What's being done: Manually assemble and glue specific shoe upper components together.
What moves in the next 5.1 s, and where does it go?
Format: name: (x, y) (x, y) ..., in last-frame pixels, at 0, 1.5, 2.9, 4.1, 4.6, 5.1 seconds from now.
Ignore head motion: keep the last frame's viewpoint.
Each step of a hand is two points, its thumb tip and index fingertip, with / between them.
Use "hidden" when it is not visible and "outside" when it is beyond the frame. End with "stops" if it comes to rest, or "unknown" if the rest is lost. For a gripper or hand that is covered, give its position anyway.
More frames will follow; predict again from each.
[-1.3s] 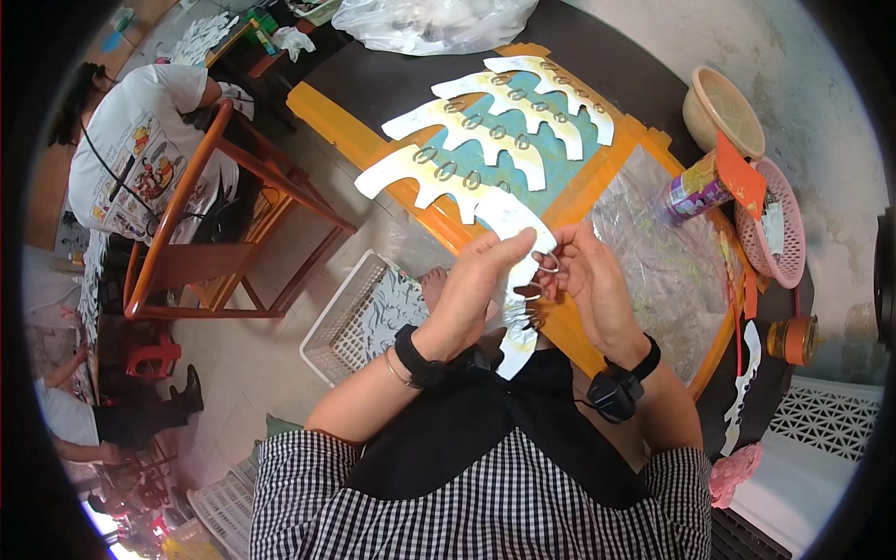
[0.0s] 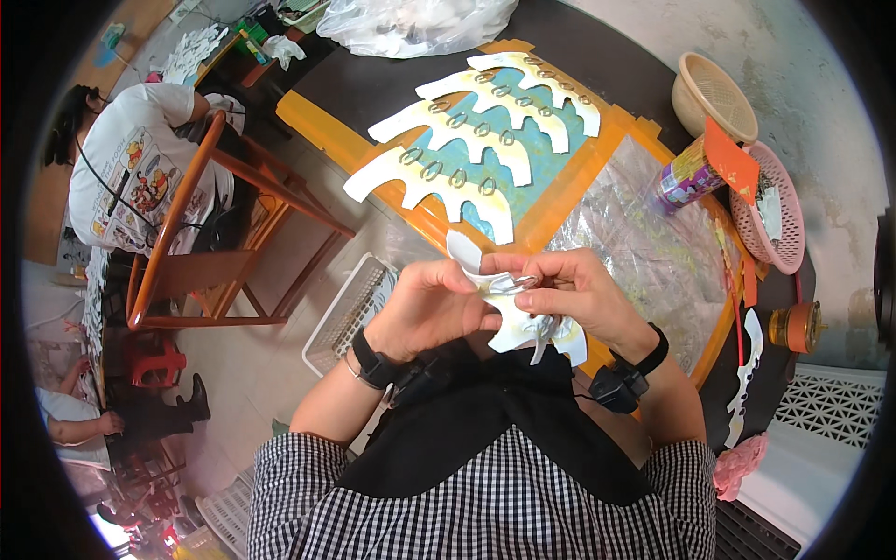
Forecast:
white scalloped shoe upper strip with metal rings: (510, 297) (526, 267) (519, 265) (516, 252) (497, 262) (532, 269)
left hand: (467, 282)/(530, 265) (521, 268)/(531, 261) (525, 277)/(506, 238) (518, 255)/(502, 209) (491, 243)/(496, 226) (537, 300)/(529, 286)
right hand: (521, 300)/(513, 304) (526, 245)/(527, 254) (528, 255)/(530, 262) (570, 234)/(534, 256) (528, 312)/(532, 308) (544, 251)/(546, 256)

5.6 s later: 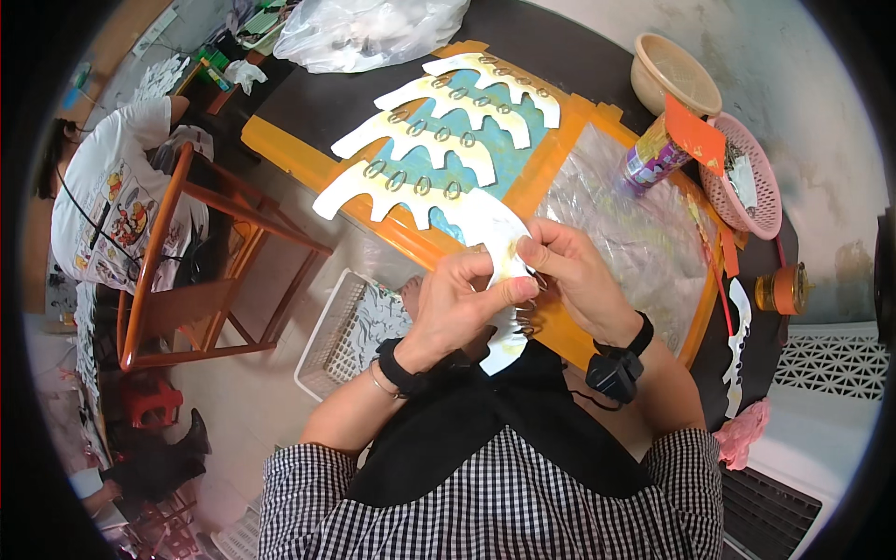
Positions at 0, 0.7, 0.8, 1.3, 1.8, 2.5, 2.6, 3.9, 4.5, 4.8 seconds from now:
white scalloped shoe upper strip with metal rings: (510, 277) (489, 269) (490, 266) (492, 263) (499, 268) (502, 271) (501, 271) (602, 273) (639, 279) (645, 280)
left hand: (527, 289)/(526, 279) (471, 208)/(494, 221) (467, 208)/(494, 220) (453, 212)/(494, 234) (493, 232)/(500, 239) (513, 288)/(506, 235) (512, 291)/(502, 239) (505, 242)/(511, 222) (506, 246)/(518, 223) (509, 251)/(515, 207)
right hand: (518, 239)/(524, 263) (503, 280)/(505, 286) (504, 280)/(510, 289) (532, 249)/(513, 276) (503, 272)/(505, 271) (524, 278)/(521, 292) (532, 267)/(525, 285) (615, 268)/(609, 268) (661, 264)/(649, 264) (542, 267)/(531, 237)

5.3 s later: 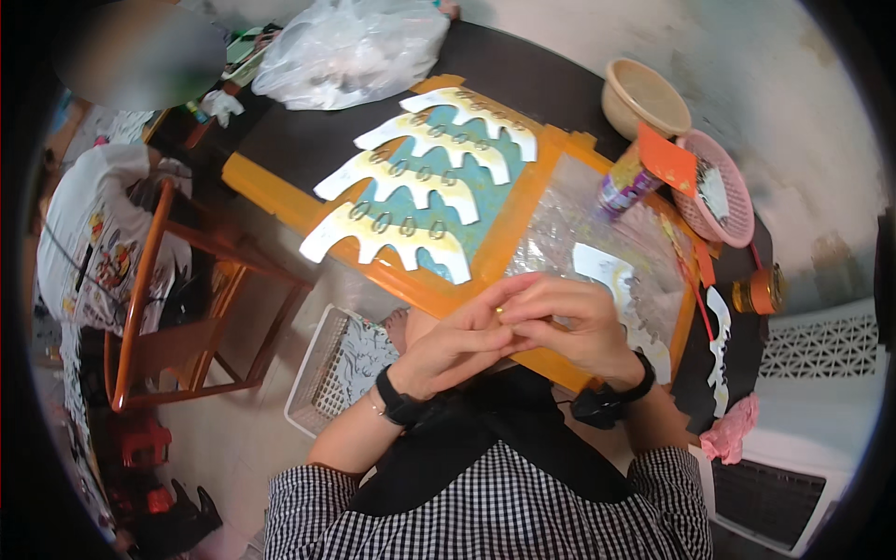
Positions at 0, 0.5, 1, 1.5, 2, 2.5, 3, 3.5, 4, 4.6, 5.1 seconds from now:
white scalloped shoe upper strip with metal rings: (620, 297) (620, 297) (620, 297) (620, 297) (627, 311) (690, 337) (711, 338) stops
white scalloped shoe upper strip with metal rings: (382, 232) (382, 232) (382, 232) (382, 232) (382, 232) (382, 232) (382, 232) (382, 232) (389, 232) (398, 231) (524, 301)
left hand: (508, 331)/(538, 280) (517, 362)/(532, 302) (546, 350)/(558, 313) (559, 361)/(572, 321) (595, 267)/(602, 247) (671, 313)/(672, 301) (680, 346)/(684, 336) outside (324, 234)/(308, 212) (346, 243)/(342, 220) (471, 298)/(473, 259)
right hand: (517, 330)/(509, 318) (519, 360)/(514, 348) (547, 351)/(559, 343) (705, 347)/(700, 339) (668, 340)/(688, 308) (719, 358)/(724, 349) (728, 377)/(727, 374) (677, 318)/(673, 311) (464, 273)/(456, 227) (463, 269)/(451, 223) (599, 335)/(594, 297)

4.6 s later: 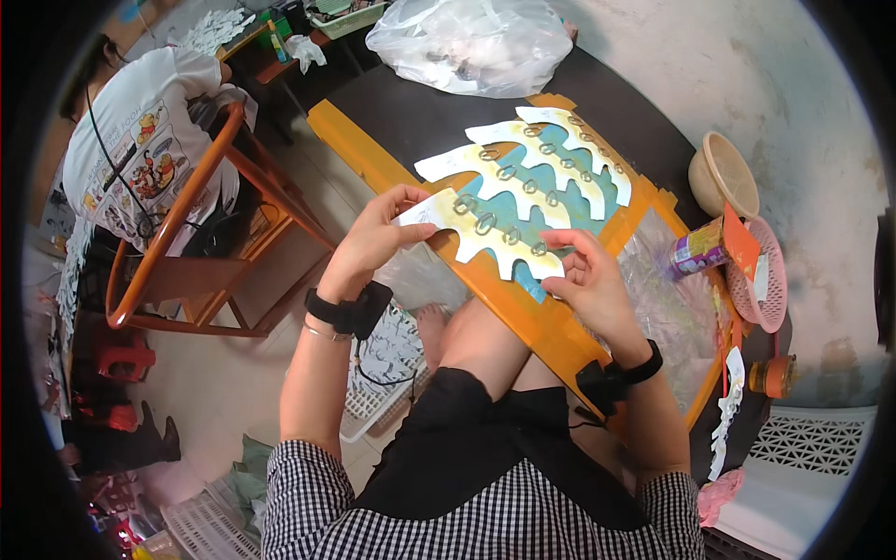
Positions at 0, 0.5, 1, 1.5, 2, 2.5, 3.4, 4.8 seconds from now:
white scalloped shoe upper strip with metal rings: (483, 234) (588, 336) (575, 336) (574, 346) (568, 340) (563, 339) (577, 350) (574, 349)
left hand: (435, 231)/(434, 206) (554, 322)/(561, 285) (537, 330)/(547, 292) (559, 332)/(554, 290) (554, 320)/(540, 271) (551, 323)/(529, 264) (543, 338)/(567, 300) (548, 337)/(551, 329)
right hand: (543, 291)/(543, 243) (641, 382)/(648, 348) (578, 311)/(573, 290) (570, 316)/(565, 297) (571, 314)/(575, 302) (565, 321)/(565, 312) (564, 331)/(568, 326) (575, 348)/(576, 335)

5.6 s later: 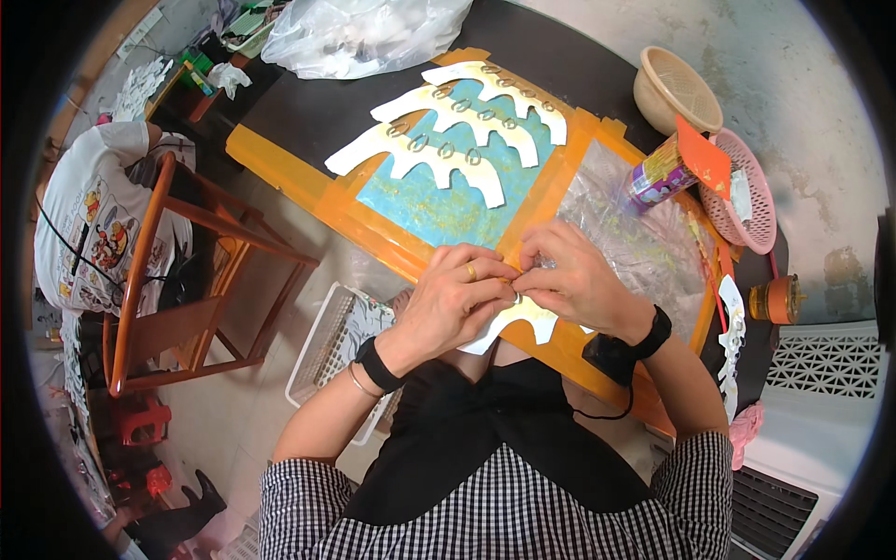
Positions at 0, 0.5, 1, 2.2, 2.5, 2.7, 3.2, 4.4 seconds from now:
left hand: (503, 307)/(508, 297) (504, 306)/(501, 299) (502, 308)/(504, 301) (504, 334)/(518, 310) (502, 336)/(516, 312) (494, 319)/(510, 298) (492, 299)/(509, 283) (496, 297)/(483, 263)
right hand: (533, 293)/(527, 285) (543, 303)/(542, 296) (542, 308)/(540, 298) (556, 304)/(537, 287) (549, 313)/(524, 294) (546, 310)/(522, 287) (545, 311)/(527, 294) (532, 329)/(514, 304)

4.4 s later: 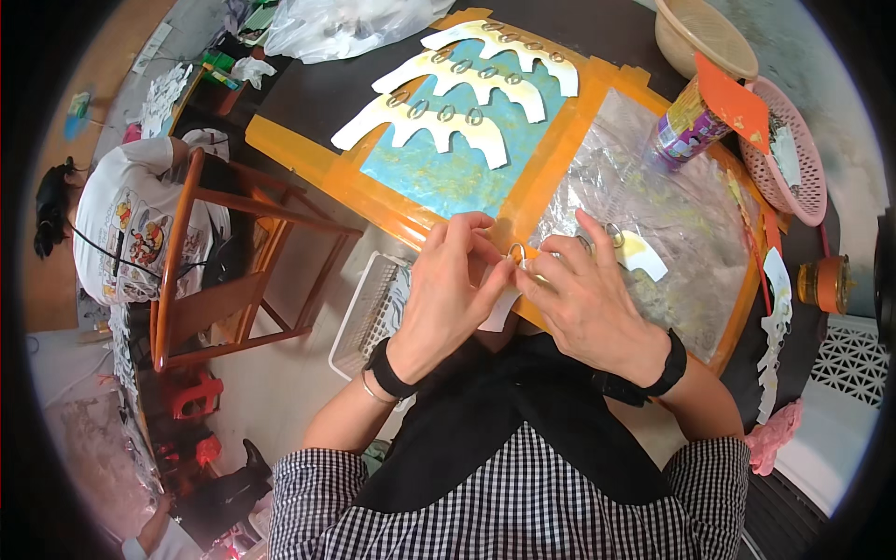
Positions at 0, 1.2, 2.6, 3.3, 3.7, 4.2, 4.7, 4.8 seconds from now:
white scalloped shoe upper strip with metal rings: (560, 269) (556, 272) (554, 274) (551, 289) stops
left hand: (504, 264)/(488, 228) (490, 271)/(503, 251) (508, 284)/(506, 269) (501, 289)/(501, 286) (501, 301)/(504, 296) (499, 321)/(502, 307) (499, 327)/(505, 306) (496, 327)/(510, 305)
right hand: (546, 299)/(524, 272) (549, 301)/(522, 269) (533, 278)/(530, 270) (537, 300)/(532, 291) (541, 308)/(539, 307) (544, 314)/(543, 318) (544, 323)/(540, 306) (547, 329)/(541, 307)

